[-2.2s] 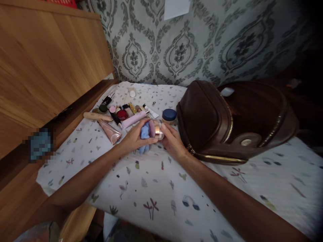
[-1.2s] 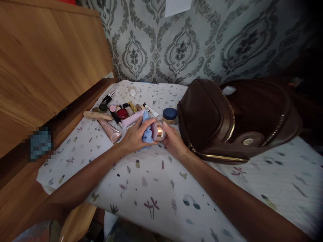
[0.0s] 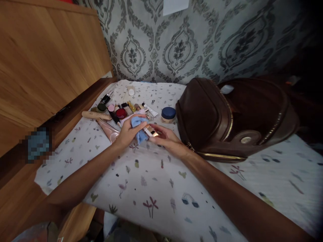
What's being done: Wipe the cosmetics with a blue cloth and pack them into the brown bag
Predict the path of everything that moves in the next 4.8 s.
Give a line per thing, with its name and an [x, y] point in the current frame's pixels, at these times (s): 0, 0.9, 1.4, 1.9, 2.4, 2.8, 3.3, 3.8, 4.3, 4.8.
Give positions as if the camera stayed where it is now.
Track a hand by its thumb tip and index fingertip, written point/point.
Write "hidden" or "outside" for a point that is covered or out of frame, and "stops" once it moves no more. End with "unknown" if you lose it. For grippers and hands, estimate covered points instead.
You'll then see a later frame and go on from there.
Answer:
blue cloth: [140, 128] [147, 125] [144, 125] [158, 117] [208, 92] [219, 103] [215, 104] [213, 105] [222, 103] [220, 121]
round pale pink cosmetic jar: [150, 131] [159, 125] [157, 121] [187, 109] [262, 80] [261, 103] [237, 116] hidden hidden hidden
left hand: [148, 122]/[146, 118] [156, 138]/[151, 113] [153, 135]/[148, 117] [167, 114]/[160, 120] [217, 88]/[219, 73] [222, 103]/[239, 91] [218, 102]/[234, 94] [216, 103]/[233, 93] [224, 102]/[221, 102] [214, 122]/[211, 119]
right hand: [150, 137]/[147, 125] [159, 127]/[152, 126] [152, 125]/[154, 123] [187, 115]/[183, 109] [267, 82]/[258, 80] [272, 98]/[262, 88] [251, 116]/[247, 118] [246, 121]/[237, 121] [242, 122]/[228, 123] unknown

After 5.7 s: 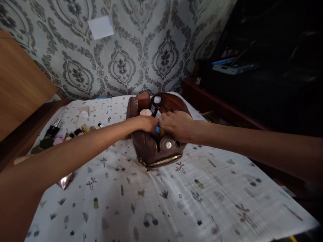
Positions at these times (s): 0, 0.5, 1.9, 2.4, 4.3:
blue cloth: [157, 129] [157, 127] [132, 123] [101, 171] [98, 172]
left hand: [154, 134]/[152, 131] [156, 135]/[153, 131] [145, 114]/[137, 118] [109, 155]/[107, 159] [106, 159]/[105, 162]
right hand: [170, 128]/[162, 123] [170, 127]/[162, 123] [191, 148]/[177, 150] [177, 135]/[174, 141] [163, 126]/[166, 126]

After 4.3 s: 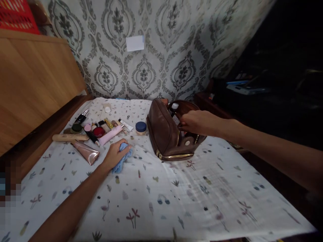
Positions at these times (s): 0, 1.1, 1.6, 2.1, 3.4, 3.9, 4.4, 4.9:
blue cloth: [123, 155] [122, 156] [121, 154] [97, 149] [93, 144] [97, 151] [117, 163] [124, 173]
red jar with gold lid: [98, 132] [98, 132] [98, 132] [100, 131] [104, 138] [105, 140] [128, 155] [135, 159]
left hand: [131, 146]/[128, 149] [131, 147]/[128, 149] [128, 144]/[126, 146] [100, 133]/[100, 128] [99, 130]/[101, 129] [108, 137]/[106, 133] [131, 145]/[128, 147] [137, 149]/[138, 146]

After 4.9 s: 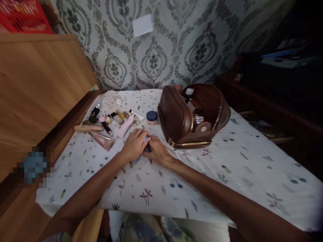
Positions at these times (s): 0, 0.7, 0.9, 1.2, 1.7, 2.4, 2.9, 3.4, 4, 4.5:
blue cloth: [137, 159] [135, 156] [135, 157] [130, 143] [133, 148] [129, 149] [138, 147] [136, 149] [128, 150] [130, 143]
red jar with gold lid: [147, 147] [145, 147] [145, 147] [139, 143] [140, 141] [137, 144] [140, 136] [139, 138] [140, 136] [145, 140]
left hand: [149, 136]/[150, 134] [146, 144]/[142, 142] [145, 140]/[141, 144] [129, 129]/[129, 135] [137, 133]/[142, 137] [134, 130]/[133, 139] [146, 145]/[141, 131] [145, 147]/[141, 135] [139, 144]/[138, 148] [136, 133]/[136, 139]
right hand: [140, 152]/[141, 142] [140, 148]/[140, 141] [139, 149]/[138, 136] [138, 150]/[137, 136] [136, 149]/[140, 137] [137, 149]/[136, 137] [141, 138]/[145, 138] [140, 140]/[143, 136] [141, 143]/[145, 131] [142, 145]/[144, 134]

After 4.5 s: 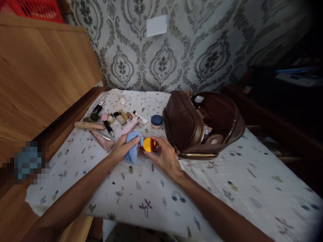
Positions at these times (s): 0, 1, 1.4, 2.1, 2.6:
blue cloth: [133, 147] [142, 149] [143, 149] [148, 141] [218, 107]
red jar with gold lid: [149, 145] [147, 153] [146, 154] [157, 146] [226, 115]
left hand: [141, 137]/[140, 143] [147, 155]/[146, 142] [149, 155]/[146, 146] [157, 147]/[156, 134] [228, 114]/[221, 105]
right hand: [145, 150]/[148, 138] [155, 160]/[148, 146] [217, 122]/[203, 125] [220, 128]/[221, 133] [224, 131]/[222, 136]

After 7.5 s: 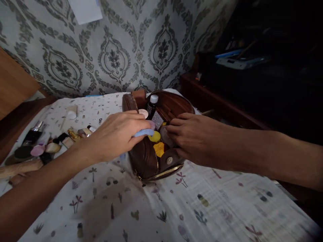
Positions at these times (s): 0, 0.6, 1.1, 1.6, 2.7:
blue cloth: [143, 133] [135, 142] [133, 147] [132, 148] [102, 181]
left hand: [146, 130]/[150, 132] [134, 138]/[149, 136] [119, 151]/[143, 137] [121, 153]/[143, 137] [102, 191]/[109, 179]

